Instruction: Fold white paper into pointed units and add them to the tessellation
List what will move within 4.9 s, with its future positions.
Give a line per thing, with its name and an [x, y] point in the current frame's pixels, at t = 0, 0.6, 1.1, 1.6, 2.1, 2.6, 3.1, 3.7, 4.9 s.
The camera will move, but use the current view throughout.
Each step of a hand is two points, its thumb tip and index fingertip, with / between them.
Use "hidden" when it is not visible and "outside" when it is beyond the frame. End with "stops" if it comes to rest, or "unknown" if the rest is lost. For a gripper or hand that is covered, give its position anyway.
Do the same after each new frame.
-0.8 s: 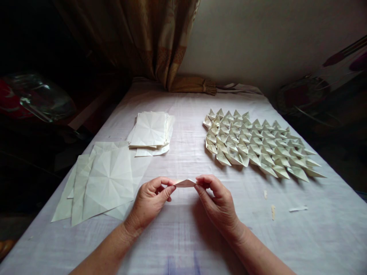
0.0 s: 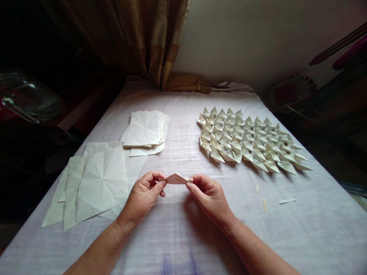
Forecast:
small folded white paper: [177, 179] [177, 176] [175, 174] [179, 181] [177, 181] [177, 181] [178, 184] [177, 189] [177, 182]
left hand: [169, 180]/[165, 180] [170, 179]/[162, 180] [168, 178]/[162, 178] [168, 184]/[171, 182] [165, 181]/[162, 174] [163, 180]/[163, 178] [168, 182]/[167, 183] [171, 182]/[167, 184] [170, 187]/[171, 184]
right hand: [188, 183]/[188, 187] [191, 181]/[191, 182] [192, 181]/[183, 179] [194, 180]/[189, 183] [194, 182]/[191, 185] [193, 184]/[190, 188] [190, 182]/[191, 188] [189, 185]/[190, 191] [190, 182]/[187, 188]

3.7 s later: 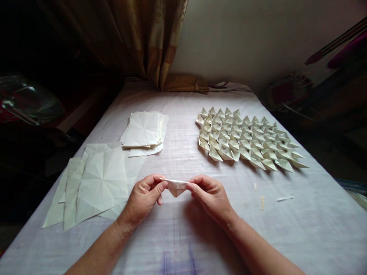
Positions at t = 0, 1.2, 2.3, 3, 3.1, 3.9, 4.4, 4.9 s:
small folded white paper: [176, 187] [176, 181] stops
left hand: [170, 181]/[167, 183] [169, 185]/[171, 183] [169, 184]/[170, 181] [169, 183]/[173, 186] [170, 183]/[173, 192] [176, 184]/[179, 192] [177, 185]/[179, 195] [179, 189]/[179, 186]
right hand: [187, 183]/[189, 189] [188, 181]/[186, 186] [187, 182]/[184, 182] [185, 184]/[178, 182] [184, 184]/[177, 182] [177, 190]/[172, 190] [175, 190]/[171, 191] [189, 181]/[183, 174]

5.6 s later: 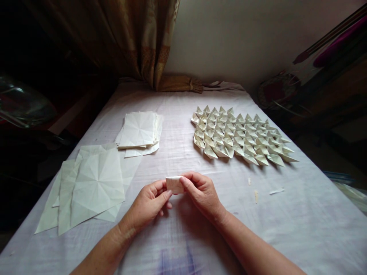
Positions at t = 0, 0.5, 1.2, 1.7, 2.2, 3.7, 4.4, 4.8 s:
small folded white paper: [175, 184] [177, 187] [177, 187] [180, 192] [174, 186] stops
left hand: [178, 191]/[179, 187] [180, 193]/[179, 189] [175, 190]/[178, 187] [178, 191]/[177, 197] [174, 184]/[172, 193] [176, 186]/[177, 184] stops
right hand: [181, 178]/[180, 186] [178, 181]/[177, 185] [183, 171]/[176, 179] [178, 177]/[180, 186] [179, 180]/[182, 193] [179, 184]/[175, 192] [180, 187]/[176, 192] [181, 186]/[178, 193]

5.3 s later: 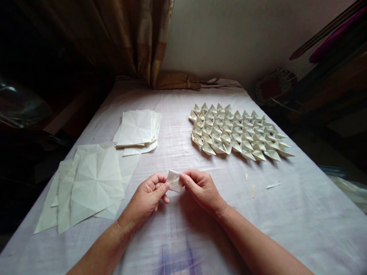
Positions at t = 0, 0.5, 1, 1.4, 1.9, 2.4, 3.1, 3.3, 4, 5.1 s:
small folded white paper: [175, 181] [175, 180] [170, 174] [167, 173] [168, 174] [170, 176] [174, 179] [173, 179] [170, 178] [174, 180]
left hand: [174, 182]/[170, 184] [172, 185]/[168, 178] [166, 187]/[175, 180] [164, 192]/[173, 179] [165, 192]/[173, 179] [166, 192]/[174, 181] [170, 191]/[176, 179] [170, 192]/[177, 177] [169, 193]/[176, 177] [169, 199]/[176, 185]
right hand: [181, 176]/[180, 186] [179, 172]/[177, 169] [171, 167]/[170, 167] [174, 187]/[168, 174] [174, 192]/[170, 174] [185, 194]/[182, 177] [180, 190]/[176, 175] [177, 192]/[174, 179] [177, 191]/[173, 175] [182, 188]/[175, 178]

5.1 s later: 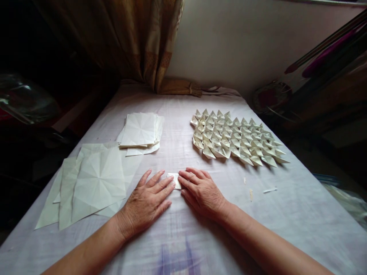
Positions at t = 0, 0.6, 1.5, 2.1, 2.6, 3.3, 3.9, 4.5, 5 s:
small folded white paper: [175, 181] [175, 182] [172, 183] [170, 182] [170, 183] [170, 184] [169, 186] [172, 184] [173, 185]
left hand: [170, 199]/[177, 186] [167, 198]/[170, 191] [172, 190]/[173, 187] [165, 187]/[165, 188] [165, 182]/[162, 187] [163, 181]/[169, 176] [164, 181]/[168, 178] [162, 182]/[167, 177] [172, 180]/[172, 180]
right hand: [183, 189]/[176, 179] [183, 190]/[176, 179] [179, 187]/[174, 186] [178, 181]/[177, 184] [173, 177]/[180, 182] [172, 175]/[176, 177] [172, 179]/[174, 176] [179, 175]/[178, 176] [187, 179]/[184, 180]

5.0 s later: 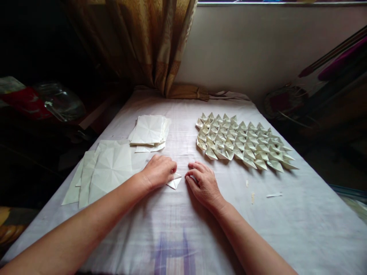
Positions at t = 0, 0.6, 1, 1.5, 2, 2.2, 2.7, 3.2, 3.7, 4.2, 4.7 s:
small folded white paper: [175, 181] [186, 174] [182, 177] [180, 176] [178, 174] [179, 175] [179, 175] [180, 174] [178, 173] [179, 172] [183, 173]
left hand: [174, 176]/[175, 176] [185, 175]/[180, 175] [181, 177]/[176, 180] [178, 175]/[175, 175] [176, 171]/[173, 179] [175, 171]/[174, 172] [175, 173]/[176, 174] [176, 178]/[176, 175] stops
right hand: [189, 177]/[186, 178] [181, 180]/[181, 176] [182, 179]/[183, 170] [181, 176]/[185, 167] [182, 175]/[184, 166] [182, 174]/[184, 166] [184, 175]/[182, 174] [182, 179]/[181, 173] [184, 177]/[178, 171] [184, 176]/[179, 173] [183, 176]/[182, 167]

